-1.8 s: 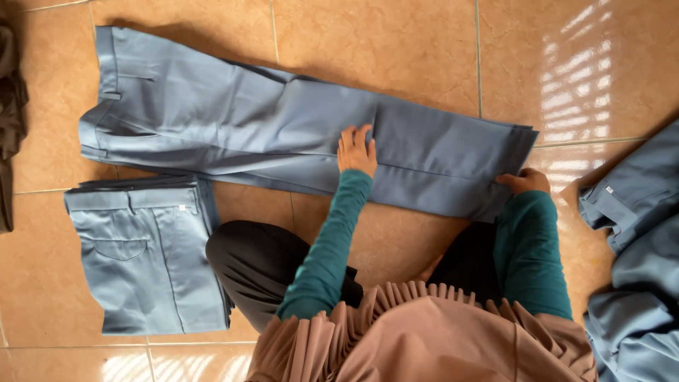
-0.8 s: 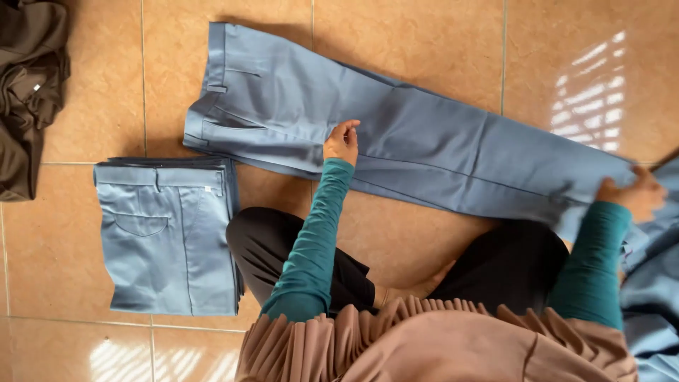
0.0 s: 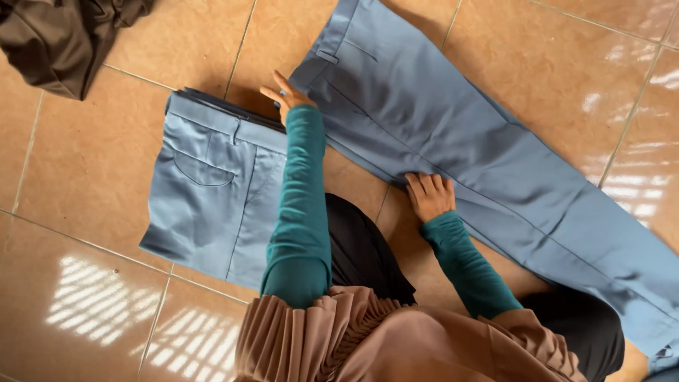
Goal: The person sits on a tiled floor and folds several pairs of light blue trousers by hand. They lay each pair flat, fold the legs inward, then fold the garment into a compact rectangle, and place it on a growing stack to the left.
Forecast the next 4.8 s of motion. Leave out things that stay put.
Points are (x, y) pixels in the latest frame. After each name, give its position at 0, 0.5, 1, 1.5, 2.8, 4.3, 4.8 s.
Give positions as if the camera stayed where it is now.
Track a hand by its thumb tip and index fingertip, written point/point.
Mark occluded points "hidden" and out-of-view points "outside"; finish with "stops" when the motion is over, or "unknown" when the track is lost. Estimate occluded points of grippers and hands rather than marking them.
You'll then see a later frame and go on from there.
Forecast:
light blue trousers: (472, 159) (473, 150) (476, 161) (461, 160) (471, 167) (439, 139) (445, 140)
left hand: (312, 101)/(277, 70) (299, 83)/(285, 86) (306, 86)/(286, 64) (455, 90)/(455, 83) (538, 204)/(550, 181) (453, 157)/(432, 165) (437, 172)/(433, 155)
right hand: (407, 183)/(408, 175) (429, 187)/(432, 188) (439, 194)/(439, 181) (522, 143)/(529, 139) (602, 265)/(637, 256) (521, 191)/(532, 170) (521, 217)/(522, 209)

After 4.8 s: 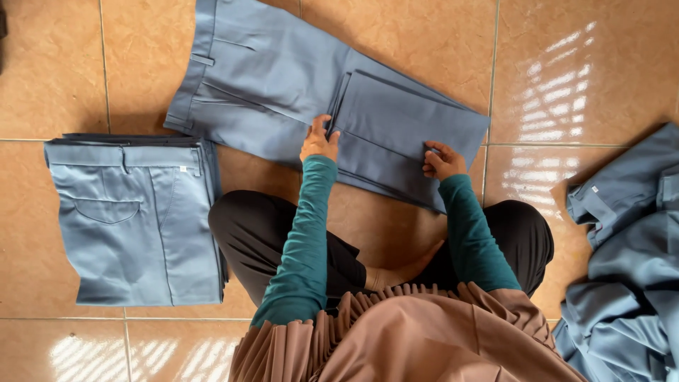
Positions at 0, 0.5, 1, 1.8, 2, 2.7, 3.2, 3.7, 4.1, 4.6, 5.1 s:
light blue trousers: (324, 103) (325, 103) (328, 101) (330, 105) (330, 105) (330, 108) (430, 150) (385, 118) (381, 123) (374, 130) (374, 130)
left hand: (337, 136)/(329, 122) (344, 128)/(335, 126) (338, 129)/(334, 125) (386, 126)/(385, 103) (395, 127)/(391, 102) (367, 146)/(360, 124) (453, 187)/(452, 168) (313, 117)/(309, 124) (314, 136)/(306, 115) (357, 144)/(356, 120) (358, 143)/(357, 121)
right hand: (427, 152)/(427, 144) (430, 154)/(428, 146) (425, 155)/(425, 146) (450, 132)/(472, 117) (451, 133)/(477, 119) (456, 169)/(482, 159) (545, 170)/(563, 141) (365, 151)/(379, 128) (388, 170)/(388, 160) (361, 144)/(373, 123) (386, 120)/(404, 98)

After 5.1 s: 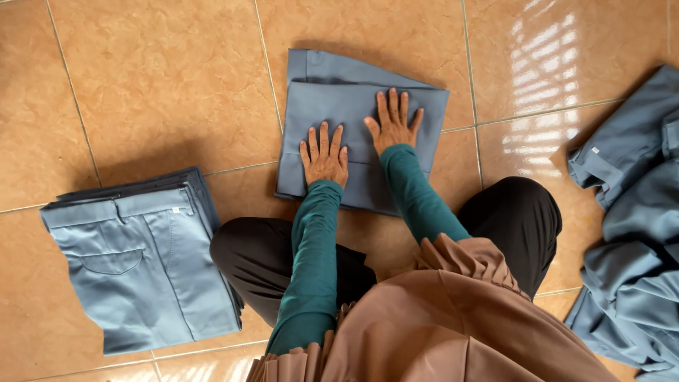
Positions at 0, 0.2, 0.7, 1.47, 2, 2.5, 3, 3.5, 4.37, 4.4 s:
light blue trousers: (359, 129) (359, 129) (359, 129) (365, 146) (345, 147) (356, 131) (360, 130) (363, 130) (374, 133) (374, 133)
left hand: (344, 148)/(339, 125) (345, 148)/(340, 126) (328, 150)/(319, 129) (329, 186)/(302, 177) (383, 170)/(356, 145) (358, 187)/(352, 194) (359, 190)/(340, 175) (429, 197)/(428, 171) (337, 108)/(327, 85) (334, 107)/(322, 85)
right hand: (369, 118)/(383, 92) (397, 111)/(415, 87) (371, 189)/(376, 164) (390, 224)/(391, 176) (381, 176)/(391, 161) (403, 165)/(411, 148) (422, 142)/(437, 131) (435, 106)/(443, 106) (405, 109)/(419, 85) (405, 109)/(419, 84)

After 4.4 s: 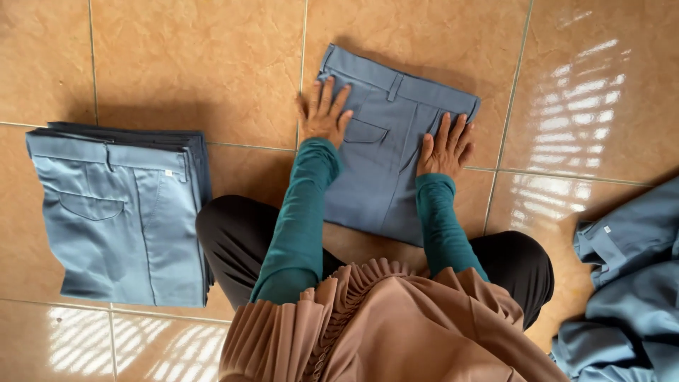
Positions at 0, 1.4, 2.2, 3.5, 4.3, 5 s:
light blue trousers: (387, 149) (387, 149) (402, 142) (143, 208) (130, 215) (130, 215)
left hand: (354, 112)/(349, 86) (362, 137)/(352, 114) (350, 126)/(332, 119) (99, 204)/(81, 205) (141, 150)/(111, 138) (143, 152)/(111, 141)
right hand: (427, 135)/(448, 114) (419, 150)/(437, 129) (440, 143)/(457, 142) (190, 231)/(207, 189) (164, 157)/(158, 134) (169, 158)/(160, 135)

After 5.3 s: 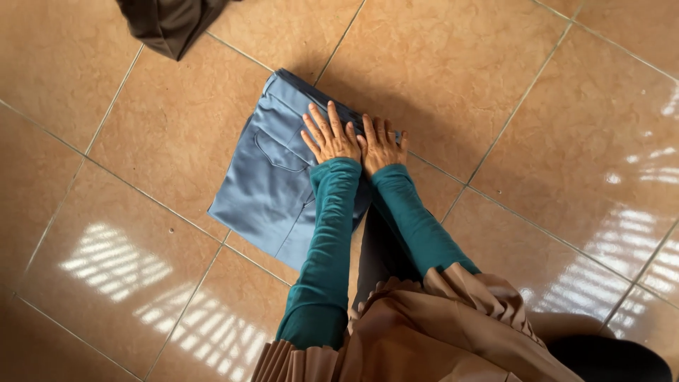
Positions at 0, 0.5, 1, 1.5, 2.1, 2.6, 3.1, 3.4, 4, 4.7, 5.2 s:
left hand: (351, 124)/(330, 103) (362, 134)/(340, 112) (429, 144)/(414, 116) (577, 225)/(580, 196) outside outside outside outside outside outside/(678, 296) (642, 250)/(606, 239)
right hand: (357, 137)/(365, 113) (365, 142)/(376, 117) (431, 151)/(450, 130) (588, 233)/(619, 227) outside outside outside outside outside (672, 346)/outside (619, 318)/(648, 315)

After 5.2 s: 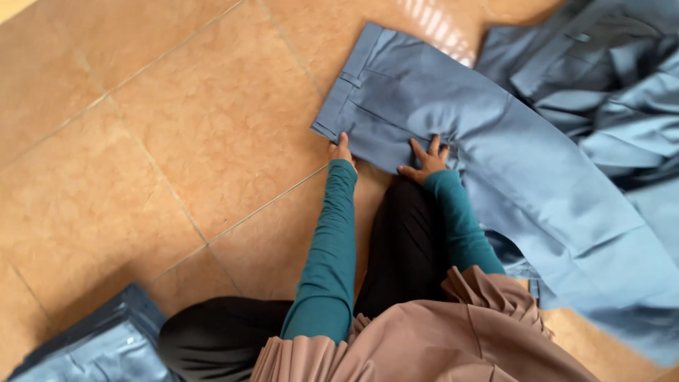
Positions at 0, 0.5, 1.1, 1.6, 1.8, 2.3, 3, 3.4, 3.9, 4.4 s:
light blue trousers: (509, 175) (322, 146) (283, 170) (239, 210) (228, 210) (250, 196) (250, 197) (238, 203) (251, 186) (238, 185)
left hand: (343, 128)/(335, 138) (195, 214)/(196, 221) (255, 217)/(259, 222) (131, 288)/(156, 285) (116, 288)/(141, 294) (288, 240)/(274, 214) (269, 235)/(260, 227) (215, 223)/(211, 216) (258, 227)/(252, 206) (240, 220)/(234, 198)
right hand: (397, 171)/(411, 141) (255, 214)/(248, 182) (281, 196)/(268, 188) (257, 232)/(239, 224) (264, 222)/(251, 220) (385, 150)/(399, 131) (393, 119)/(406, 93) (393, 116)/(412, 77) (386, 89)/(382, 80) (370, 168)/(339, 146)

